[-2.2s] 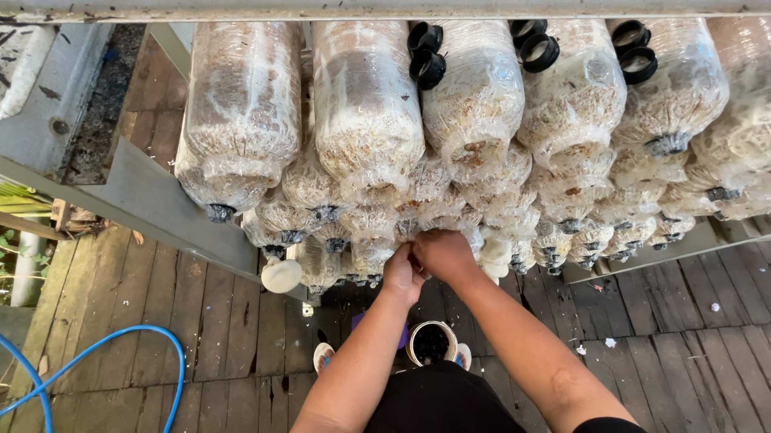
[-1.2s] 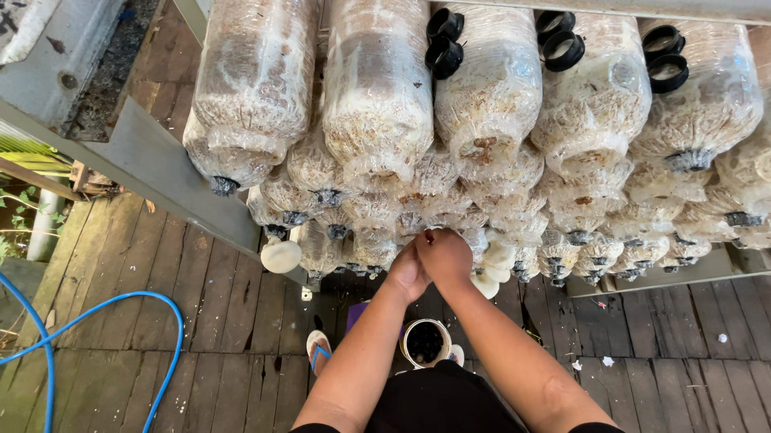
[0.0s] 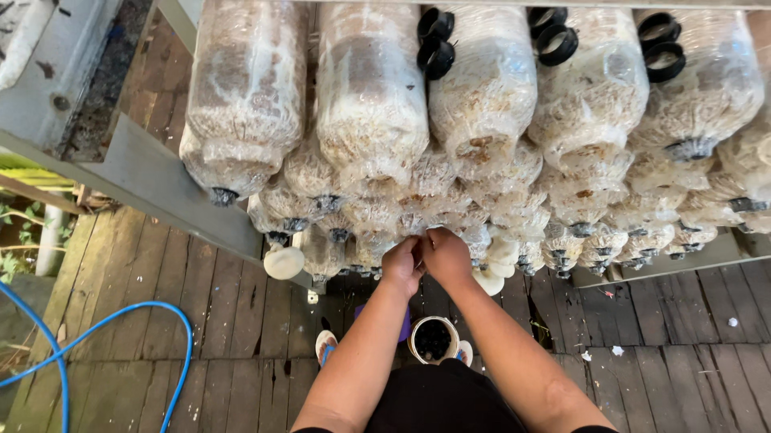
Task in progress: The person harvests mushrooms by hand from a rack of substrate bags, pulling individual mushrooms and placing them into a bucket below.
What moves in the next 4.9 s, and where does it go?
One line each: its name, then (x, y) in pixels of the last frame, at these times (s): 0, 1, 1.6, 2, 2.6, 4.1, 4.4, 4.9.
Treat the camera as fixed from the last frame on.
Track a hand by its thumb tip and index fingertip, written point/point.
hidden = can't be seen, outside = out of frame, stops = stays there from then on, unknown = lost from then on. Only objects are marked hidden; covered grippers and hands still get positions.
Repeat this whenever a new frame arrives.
left hand: (418, 239)/(419, 242) (414, 237)/(415, 239) (411, 241)/(412, 246) (398, 245)/(407, 244) (400, 242)/(404, 244) (388, 241)/(386, 246) (393, 245)/(389, 257) (391, 251)/(384, 252)
right hand: (426, 235)/(426, 238) (425, 238)/(424, 246) (424, 241)/(422, 251) (413, 241)/(411, 253) (414, 244)/(411, 253) (400, 246)/(398, 242) (401, 257)/(392, 249) (402, 252)/(390, 240)

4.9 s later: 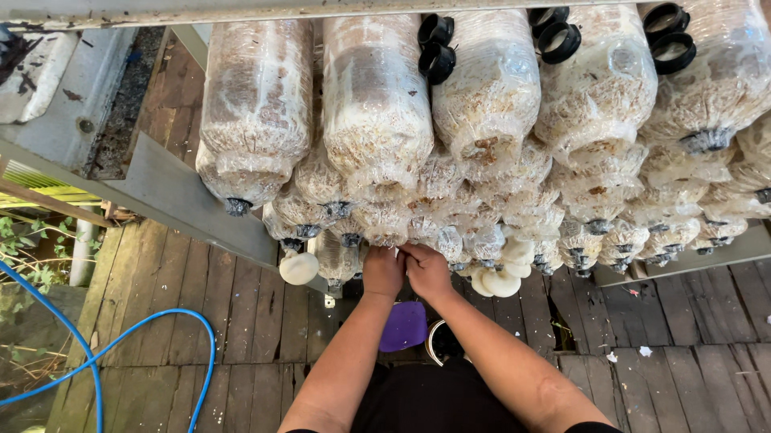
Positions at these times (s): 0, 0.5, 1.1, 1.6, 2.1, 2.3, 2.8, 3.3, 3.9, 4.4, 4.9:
left hand: (400, 252)/(393, 254) (405, 243)/(395, 243) (406, 242)/(401, 240) (405, 239)/(402, 245) (399, 242)/(400, 250) (398, 243)/(399, 250) (413, 243)/(417, 250) (419, 246)/(419, 251) (405, 244)/(403, 256) (400, 249)/(392, 259) (399, 243)/(396, 250)
right hand: (410, 253)/(398, 241) (429, 237)/(429, 231) (428, 236)/(427, 231) (422, 237)/(419, 233) (431, 242)/(437, 236) (436, 238)/(440, 239) (439, 242)/(440, 249) (435, 242)/(439, 256) (432, 240)/(435, 255) (431, 242)/(439, 230) (427, 238)/(425, 235)

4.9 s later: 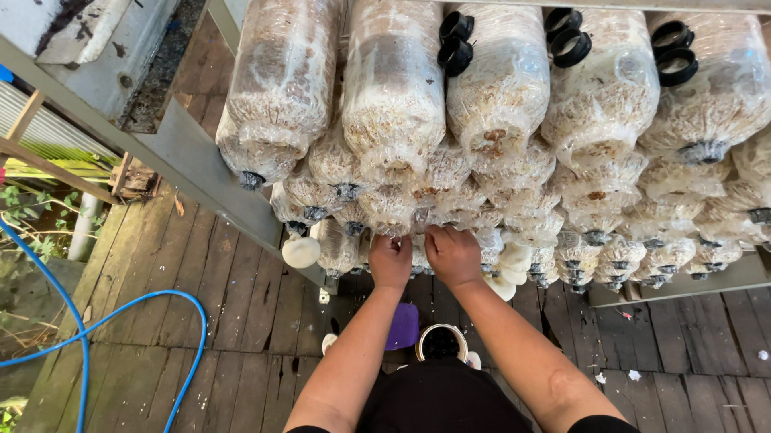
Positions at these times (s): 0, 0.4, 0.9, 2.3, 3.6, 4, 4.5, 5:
black plastic collar ring: (354, 227) (354, 227) (354, 227) (352, 230) (354, 228) (353, 237) (340, 246) (328, 178)
left hand: (402, 237)/(399, 243) (402, 237)/(397, 243) (341, 248)/(341, 243) (333, 235)/(344, 223) (353, 229)/(348, 227) (358, 238)/(350, 242) (344, 256)/(339, 262) (311, 190)/(327, 207)
right hand: (431, 232)/(429, 229) (426, 238)/(426, 235) (386, 268)/(384, 264) (356, 236)/(359, 231) (360, 226)/(362, 234) (355, 220)/(362, 232) (348, 243)/(352, 239) (331, 192)/(339, 165)

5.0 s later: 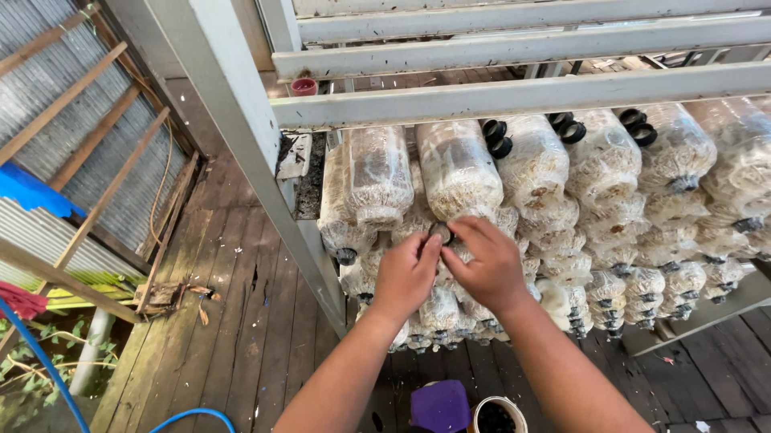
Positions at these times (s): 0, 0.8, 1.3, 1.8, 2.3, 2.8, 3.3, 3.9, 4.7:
black plastic collar ring: (441, 233) (504, 150) stops
left hand: (440, 240)/(444, 254) (490, 176)/(485, 160) (463, 193)/(461, 187) (418, 311)/(417, 308) (410, 299)/(411, 293) (413, 297)/(410, 299) (410, 301)/(405, 305) (409, 293)/(408, 291) (411, 288)/(406, 289)
right hand: (440, 245)/(445, 224) (501, 162)/(514, 145) (500, 203)/(503, 207) (422, 307)/(422, 302) (419, 294)/(421, 286) (419, 298)/(416, 292) (419, 301)/(416, 294) (418, 296)/(417, 290) (422, 289)/(419, 287)

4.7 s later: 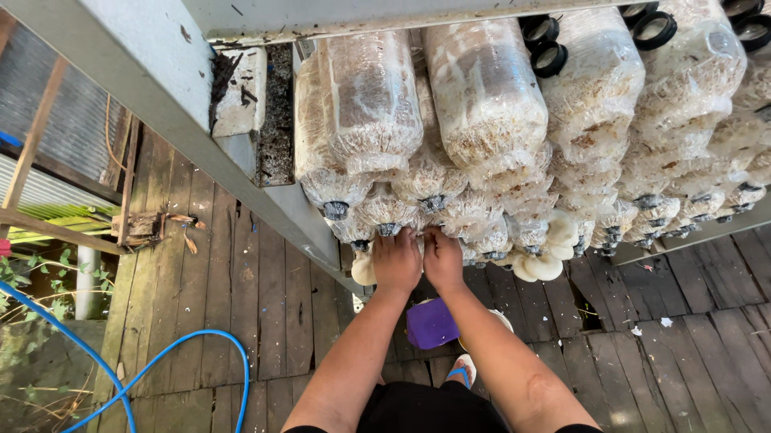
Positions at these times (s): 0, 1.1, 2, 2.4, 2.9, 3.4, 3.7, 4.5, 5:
left hand: (413, 235)/(408, 236) (411, 241)/(415, 248) (412, 249)/(417, 249) (415, 245)/(417, 244) (413, 249)/(408, 243) (411, 243)/(405, 239) (411, 240)/(401, 241) (405, 236)/(406, 233) (411, 229)/(410, 239)

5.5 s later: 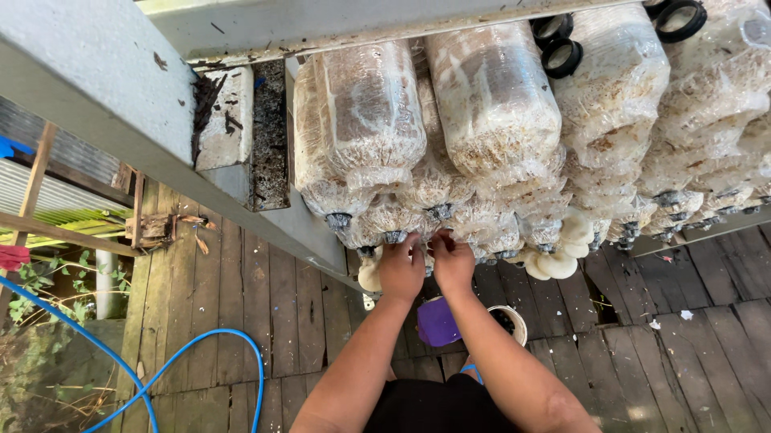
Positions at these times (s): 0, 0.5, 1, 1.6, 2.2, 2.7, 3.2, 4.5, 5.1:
right hand: (439, 237)/(434, 237) (436, 233)/(433, 238) (435, 240)/(437, 232) (431, 239)/(435, 243) (430, 238)/(433, 238) (433, 244)/(433, 235) (426, 246)/(430, 238) stops

